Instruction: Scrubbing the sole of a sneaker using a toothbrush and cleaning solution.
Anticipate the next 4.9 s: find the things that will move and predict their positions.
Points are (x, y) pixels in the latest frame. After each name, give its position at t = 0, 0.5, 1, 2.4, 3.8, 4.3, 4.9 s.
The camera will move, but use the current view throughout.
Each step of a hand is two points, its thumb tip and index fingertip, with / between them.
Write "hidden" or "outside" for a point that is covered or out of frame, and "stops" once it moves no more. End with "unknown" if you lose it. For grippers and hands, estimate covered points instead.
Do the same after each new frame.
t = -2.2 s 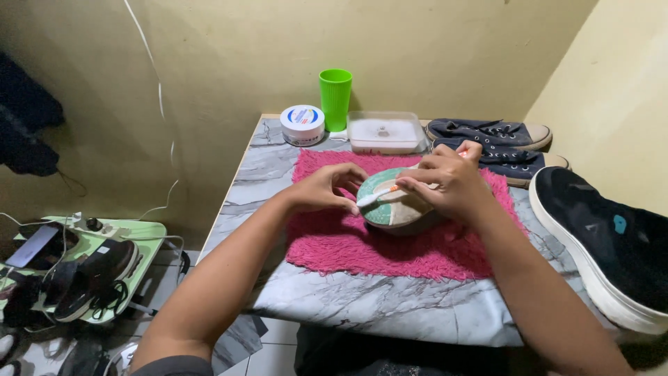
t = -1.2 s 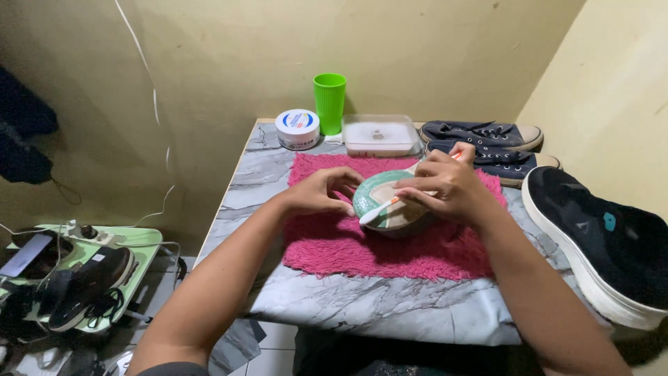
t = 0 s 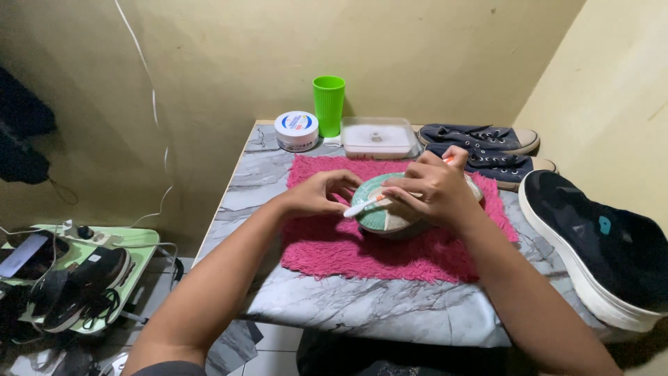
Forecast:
white and orange toothbrush: (381, 197) (395, 190) (425, 178) (444, 173) (429, 175) (408, 180) (418, 182)
right hand: (388, 191)/(390, 189) (399, 182)/(399, 181) (433, 171)/(434, 174) (453, 180)/(442, 168) (436, 177)/(430, 168) (411, 185)/(407, 174) (425, 184)/(417, 174)

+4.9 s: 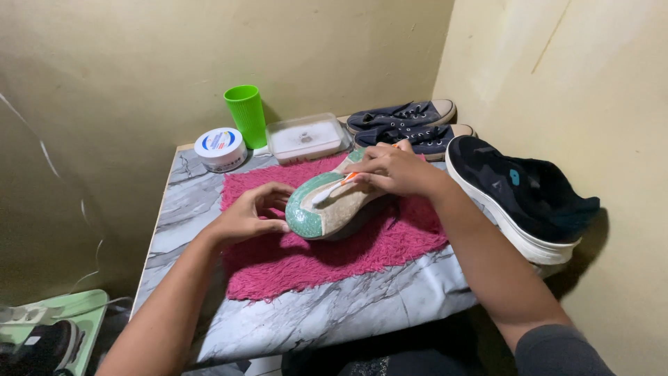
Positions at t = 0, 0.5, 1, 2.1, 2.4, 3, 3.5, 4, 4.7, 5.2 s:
white and orange toothbrush: (349, 179) (355, 173) (337, 180) (350, 172) (351, 181) (360, 171) (357, 178) (357, 194) stops
right hand: (355, 180)/(346, 171) (359, 175)/(351, 167) (343, 182)/(336, 172) (357, 176)/(350, 165) (358, 184)/(349, 175) (367, 173)/(359, 166) (361, 181)/(351, 171) (366, 198)/(353, 188) (366, 199)/(355, 192) (363, 194)/(350, 186)

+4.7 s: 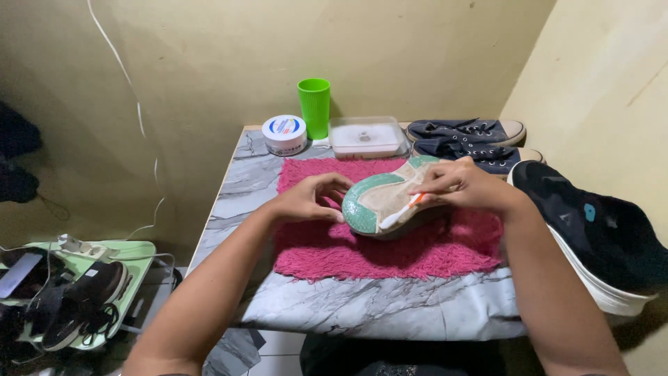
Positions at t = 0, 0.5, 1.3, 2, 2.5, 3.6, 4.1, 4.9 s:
white and orange toothbrush: (416, 200) (413, 198) (427, 197) (427, 194) (428, 193) (421, 182) (412, 193) (410, 192)
right hand: (423, 204)/(413, 196) (422, 199)/(410, 189) (436, 200)/(423, 190) (433, 198)/(423, 191) (435, 196)/(424, 187) (428, 185)/(419, 176) (420, 193)/(406, 186) (416, 194)/(405, 186)

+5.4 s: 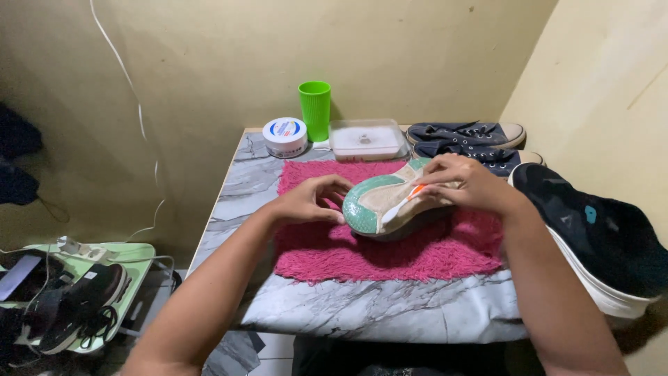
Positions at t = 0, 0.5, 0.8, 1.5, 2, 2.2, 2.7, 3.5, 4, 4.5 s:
white and orange toothbrush: (415, 192) (424, 183) (411, 194) (406, 181) (415, 179) (421, 187) (414, 193) (411, 205) (410, 207) (415, 199)
right hand: (423, 192)/(414, 185) (431, 182)/(423, 176) (420, 193)/(410, 186) (414, 181)/(409, 176) (427, 187)/(422, 179) (435, 192)/(426, 187) (434, 204)/(416, 188) (434, 220)/(413, 205) (436, 222)/(413, 207) (439, 216)/(416, 197)

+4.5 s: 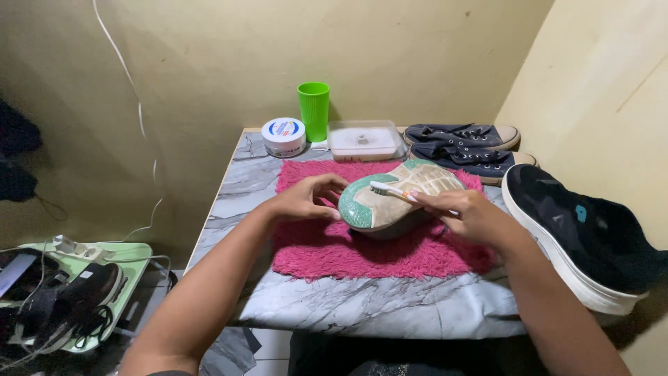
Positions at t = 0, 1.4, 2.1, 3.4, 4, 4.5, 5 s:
white and orange toothbrush: (411, 197) (432, 192) (442, 178) (437, 178) (436, 180) (428, 179) (441, 176)
right hand: (434, 214)/(412, 196) (450, 203)/(436, 188) (459, 184)/(445, 174) (453, 184)/(440, 175) (447, 184)/(439, 177) (440, 186)/(436, 178) (459, 182)/(447, 175)

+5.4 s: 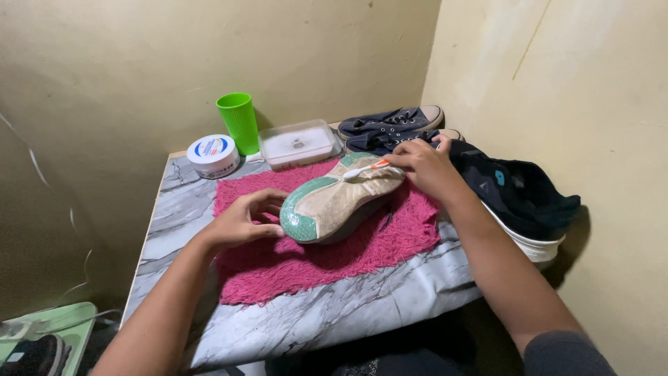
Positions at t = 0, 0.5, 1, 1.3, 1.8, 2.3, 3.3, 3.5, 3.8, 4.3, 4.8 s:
white and orange toothbrush: (380, 164) (400, 178) (409, 221) (397, 218) (410, 231) (401, 224) (397, 202) (409, 210) (408, 206) (392, 216) (395, 220)
right hand: (397, 171)/(385, 160) (408, 184)/(402, 178) (414, 233)/(421, 237) (401, 228)/(409, 233) (416, 245)/(427, 248) (404, 235)/(416, 240) (392, 206)/(410, 227) (410, 213)/(410, 234) (407, 209)/(408, 228) (392, 226)/(401, 238) (396, 235)/(417, 242)

